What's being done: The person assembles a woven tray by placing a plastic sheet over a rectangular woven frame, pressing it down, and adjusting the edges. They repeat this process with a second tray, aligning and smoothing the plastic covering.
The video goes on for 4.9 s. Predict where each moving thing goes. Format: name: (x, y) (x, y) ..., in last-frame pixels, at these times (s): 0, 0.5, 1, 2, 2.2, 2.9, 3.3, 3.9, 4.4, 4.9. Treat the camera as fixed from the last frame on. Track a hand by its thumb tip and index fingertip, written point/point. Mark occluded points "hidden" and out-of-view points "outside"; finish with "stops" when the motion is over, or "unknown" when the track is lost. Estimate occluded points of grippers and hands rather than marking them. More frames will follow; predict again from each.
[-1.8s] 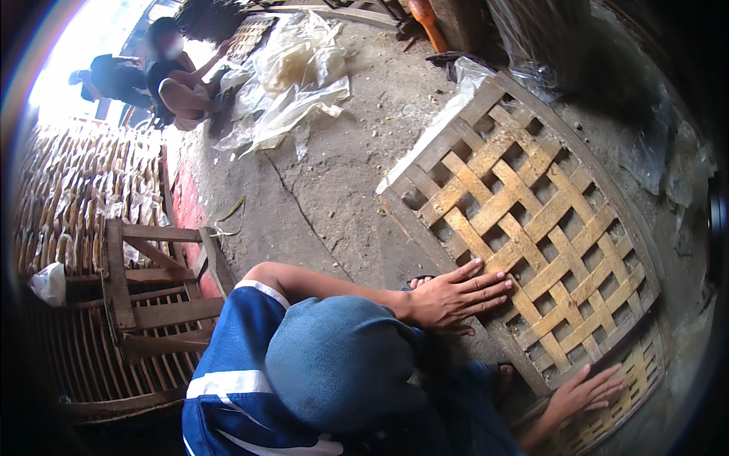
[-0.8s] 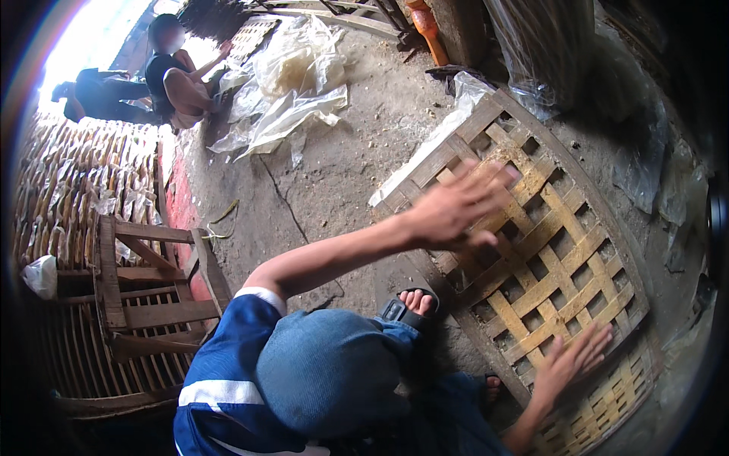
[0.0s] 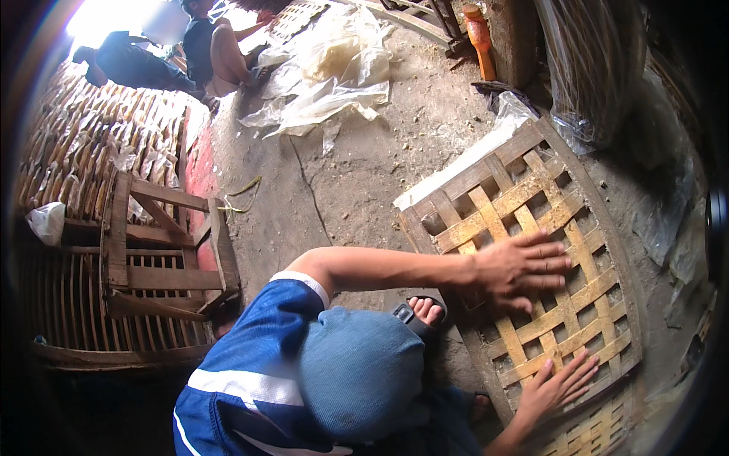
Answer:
translucent plastic sheet: (686, 256) (686, 256) (686, 256) (686, 256) (686, 256) (686, 256) (686, 256) hidden (640, 294) (606, 269)
left hand: (531, 309)/(567, 277) (524, 256)/(549, 213) (475, 150)/(477, 106) (539, 201)/(562, 170) (498, 125)/(506, 91) (529, 310)/(560, 284) (522, 315)/(552, 292) (523, 322)/(555, 296) (605, 267)/(606, 229) (549, 206)/(553, 210)
right hand: (554, 360)/(590, 349) (557, 360)/(591, 350) (554, 361)/(591, 351) (548, 359)/(587, 349) (547, 358)/(585, 349) (652, 358)/(670, 353) (669, 322)/(678, 325) unknown

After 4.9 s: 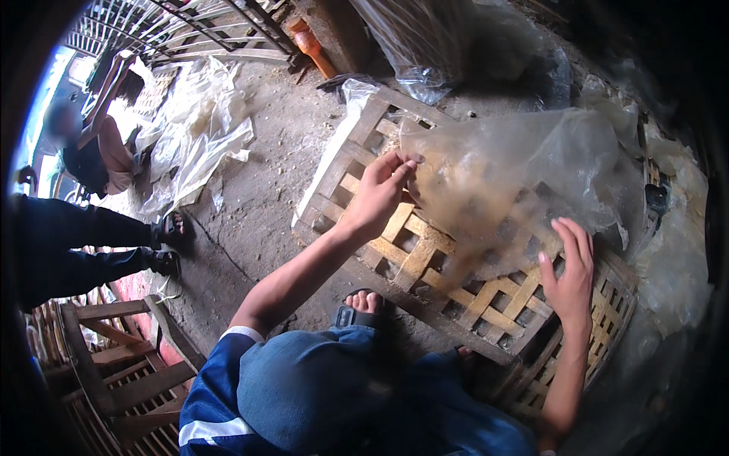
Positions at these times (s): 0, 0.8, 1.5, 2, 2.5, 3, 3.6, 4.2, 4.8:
translucent plastic sheet: (513, 182) (487, 176) (488, 179) (495, 177) (456, 205) (441, 231) (442, 234) (444, 233) (453, 225)
left hand: (414, 160)/(422, 161) (406, 127)/(413, 128) (415, 122)/(420, 125) (414, 122)/(420, 125) (336, 98)/(345, 97) (342, 127)/(351, 125) (360, 121)/(358, 119) (357, 119)/(352, 117) (359, 115)/(351, 110)
right hand: (547, 259)/(555, 224) (543, 241)/(547, 235) (595, 219)/(593, 220) (603, 213)/(606, 211) (576, 360)/(586, 341) (563, 287)/(578, 276) (573, 281)/(571, 288) (582, 273)/(587, 268) (597, 251)/(594, 258)

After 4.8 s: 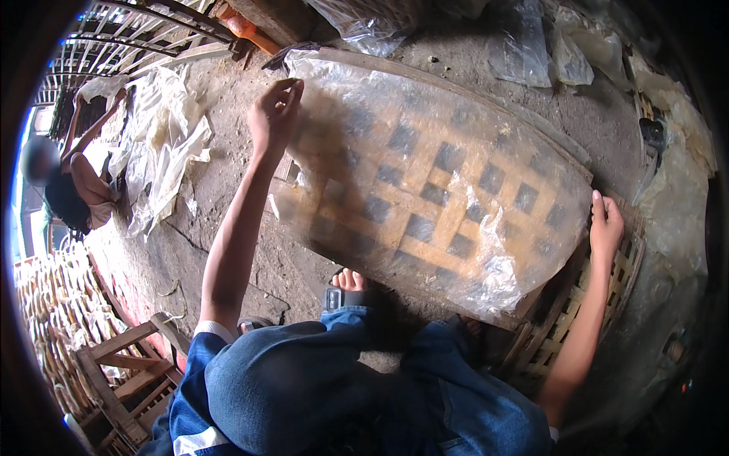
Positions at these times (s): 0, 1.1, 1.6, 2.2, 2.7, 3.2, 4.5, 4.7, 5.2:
translucent plastic sheet: (433, 182) (414, 175) (425, 181) (430, 191) (429, 196) (424, 193) (434, 195) (440, 192) (440, 192)
left hand: (303, 85)/(295, 82) (446, 207)/(467, 162) (326, 104)/(309, 62) (439, 177)/(444, 130) unknown
right hand: (596, 193)/(595, 201) (493, 232)/(516, 188) (494, 221)/(517, 180) (559, 206)/(592, 185) (582, 275)/(606, 269) (542, 236)/(570, 217) (440, 213)/(465, 167) (447, 211)/(471, 169) (439, 211)/(462, 167)

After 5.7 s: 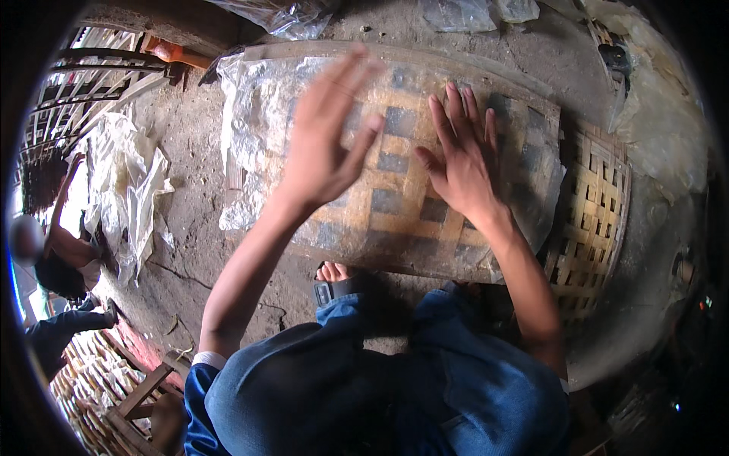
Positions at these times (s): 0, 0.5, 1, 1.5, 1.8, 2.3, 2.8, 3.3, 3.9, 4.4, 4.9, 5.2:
left hand: (375, 127)/(361, 63) (392, 140)/(382, 88) (198, 126)/(178, 107) (257, 159)/(238, 130) (256, 146)/(240, 104) (184, 137)/(174, 118) (179, 156)/(170, 144) (187, 169)/(177, 158) (197, 169)/(185, 158) (197, 176)/(186, 165) (201, 181)/(193, 170) (175, 188)/(182, 176)
right hand: (419, 149)/(439, 97) (522, 152)/(550, 119) (446, 168)/(461, 123) (445, 169)/(461, 122) (442, 168)/(460, 123) (435, 167)/(455, 120) (572, 228)/(580, 215) (556, 241)/(566, 227) (561, 239)/(563, 232) (593, 247)/(593, 245) (639, 277)/(637, 281) (578, 224)/(586, 224)

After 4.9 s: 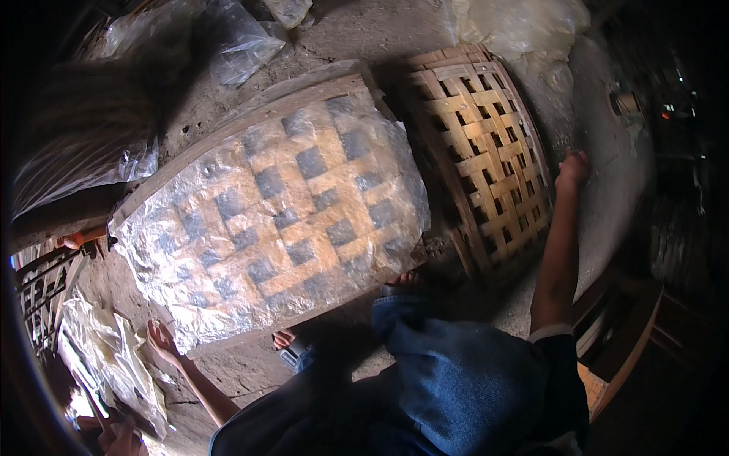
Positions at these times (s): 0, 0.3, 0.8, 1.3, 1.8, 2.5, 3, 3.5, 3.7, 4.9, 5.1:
woven bamboo tray with wooden frame: (478, 154) (478, 154) (478, 154) (478, 154) (478, 154) (478, 154) (478, 154) (478, 154) (478, 154) (501, 120) (563, 128)
left hand: (158, 326)/(146, 321) (143, 343)/(143, 330) (150, 342)/(148, 328) (153, 336)/(148, 324) (156, 329)/(149, 319) (162, 334)/(154, 325) (167, 335)/(157, 327) (174, 336)/(160, 330) (172, 347)/(158, 340) (163, 343)/(152, 340) (153, 343)/(141, 342)
right hand: (571, 144)/(572, 147) (467, 149)/(476, 143) (457, 154)/(464, 156) (507, 138)/(509, 138) (457, 167)/(459, 154) (461, 157)/(465, 152) (539, 108)/(542, 103) (461, 112)/(463, 106) (469, 120)/(470, 117) (528, 173)/(537, 142) (605, 136)/(610, 117)

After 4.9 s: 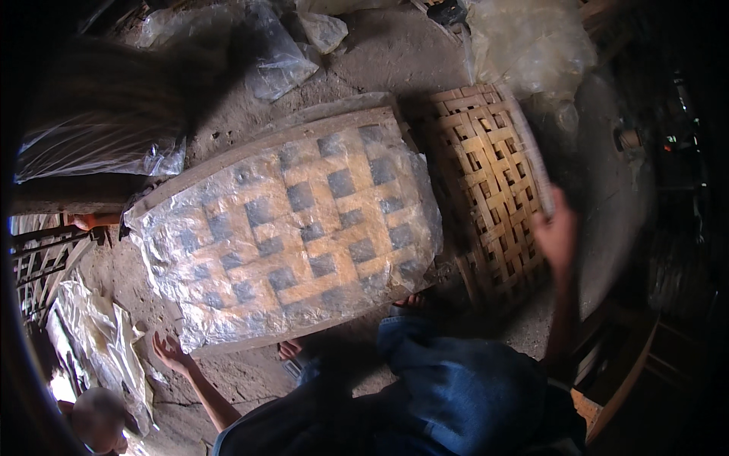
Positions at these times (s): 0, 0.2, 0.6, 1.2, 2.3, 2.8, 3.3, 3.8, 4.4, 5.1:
woven bamboo tray with wooden frame: (518, 160) (573, 168) (586, 133) (557, 105) (243, 217) (256, 244) stops
left hand: (164, 336)/(153, 331) (154, 334)/(141, 331) (147, 340)/(134, 335) (140, 342)/(129, 340) (138, 310)/(151, 308) (162, 305)/(172, 317) (186, 316)/(166, 304) (230, 316)/(216, 301) stops
right hand: (539, 210)/(549, 181) (611, 176)/(617, 158) (647, 162)/(651, 153) (649, 101)/(637, 89) (271, 65)/(258, 53) (394, 144)/(384, 119) (318, 279)/(288, 278) (293, 302)/(278, 311) (298, 298)/(289, 309) (301, 300)/(296, 303)

